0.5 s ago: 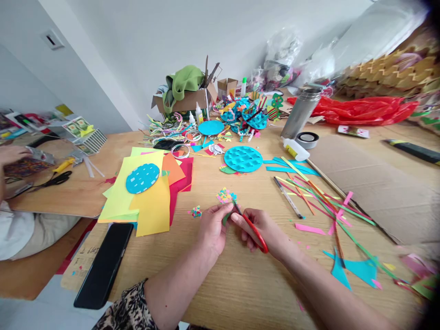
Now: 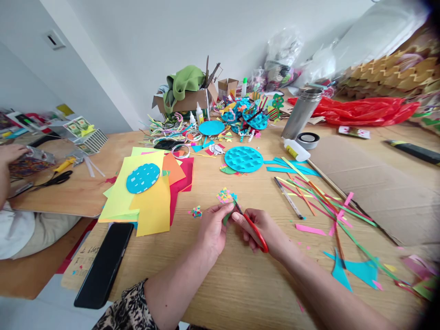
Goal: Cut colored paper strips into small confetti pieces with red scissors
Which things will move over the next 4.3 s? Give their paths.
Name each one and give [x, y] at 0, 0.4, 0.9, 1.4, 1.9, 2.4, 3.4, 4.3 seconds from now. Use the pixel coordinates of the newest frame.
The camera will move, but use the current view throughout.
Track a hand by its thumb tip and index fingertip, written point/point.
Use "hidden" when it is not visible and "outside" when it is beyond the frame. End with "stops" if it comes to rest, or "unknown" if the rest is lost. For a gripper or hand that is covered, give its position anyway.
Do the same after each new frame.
short green paper strip: [227, 217] [228, 216] [221, 212] [230, 210] [231, 210] [231, 210] [230, 209] [222, 213]
right hand: [230, 216]/[243, 228] [231, 215]/[243, 227] [232, 219]/[245, 230] [231, 226]/[246, 233] [233, 226]/[247, 235] [232, 228]/[247, 236] [232, 227]/[248, 231] [232, 216]/[244, 227]

